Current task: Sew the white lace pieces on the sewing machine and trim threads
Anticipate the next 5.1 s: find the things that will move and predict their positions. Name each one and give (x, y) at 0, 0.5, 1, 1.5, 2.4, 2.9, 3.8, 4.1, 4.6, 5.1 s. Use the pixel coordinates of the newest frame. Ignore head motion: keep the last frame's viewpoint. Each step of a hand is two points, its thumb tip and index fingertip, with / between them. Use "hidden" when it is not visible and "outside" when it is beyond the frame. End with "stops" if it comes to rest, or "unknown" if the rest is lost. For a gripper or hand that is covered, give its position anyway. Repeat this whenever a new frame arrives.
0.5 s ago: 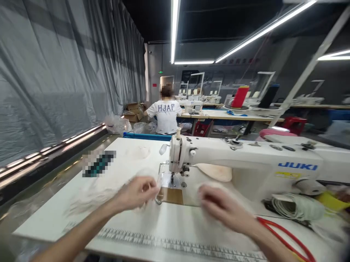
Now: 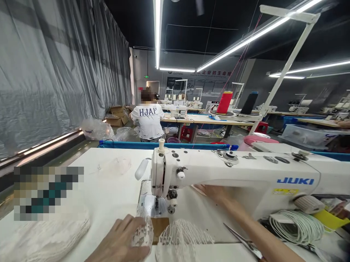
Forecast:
small white lace piece: (137, 237) (124, 240) stops
sheer white mesh piece: hidden (204, 192) outside outside outside hidden outside (184, 253) (189, 246) (185, 247)
right hand: (195, 181)/(191, 176) (209, 185)/(203, 184) (261, 221)/(256, 234) outside outside outside outside (194, 228)/(201, 238) (201, 194)/(198, 193) (218, 194)/(212, 195)

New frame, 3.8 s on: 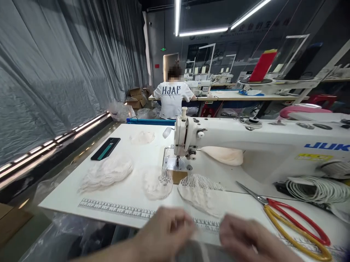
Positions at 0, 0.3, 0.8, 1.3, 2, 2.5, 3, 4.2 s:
sheer white mesh piece: (205, 244) (200, 195) (204, 193) (200, 193) stops
sheer white mesh piece: hidden hidden hidden hidden (228, 160) (225, 163) (301, 192) (177, 247)
left hand: (193, 224)/(194, 229) (188, 183)/(192, 178) (191, 183)/(196, 178) unknown
right hand: (216, 214)/(225, 229) (209, 180)/(215, 187) (218, 160)/(215, 159) (235, 159)/(229, 161) (236, 162)/(231, 153) (248, 165)/(240, 165) (325, 173)/(320, 177) (182, 200)/(190, 213)

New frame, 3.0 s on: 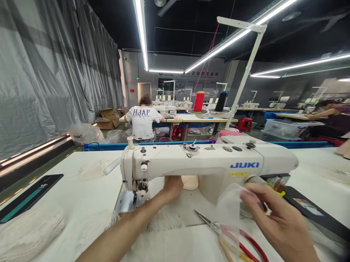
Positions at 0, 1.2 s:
sheer white mesh piece: (230, 217) outside
left hand: (190, 177)/(192, 170) outside
right hand: (240, 194)/(239, 197) outside

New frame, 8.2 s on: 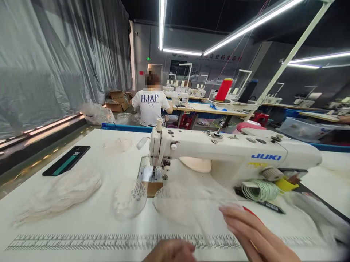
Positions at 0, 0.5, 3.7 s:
sheer white mesh piece: (211, 226) outside outside
right hand: (237, 238)/(225, 225) outside outside

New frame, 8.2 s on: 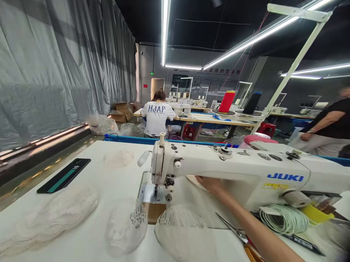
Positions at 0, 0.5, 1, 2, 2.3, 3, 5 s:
sheer white mesh piece: hidden hidden (253, 222) hidden hidden outside hidden

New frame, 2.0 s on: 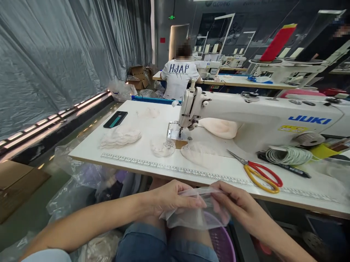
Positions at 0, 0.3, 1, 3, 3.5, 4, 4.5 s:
sheer white mesh piece: (196, 209) (195, 208) (190, 201) hidden hidden hidden hidden
sheer white mesh piece: hidden hidden hidden hidden (215, 132) (243, 142) (217, 173)
left hand: (207, 203)/(205, 208) (190, 207)/(199, 212) (192, 202)/(199, 205) unknown
right hand: (213, 190)/(216, 206) (206, 184)/(211, 203) (207, 182)/(209, 194) (213, 127)/(213, 124) (217, 127)/(218, 125) (254, 126)/(247, 135) (225, 162)/(219, 159)

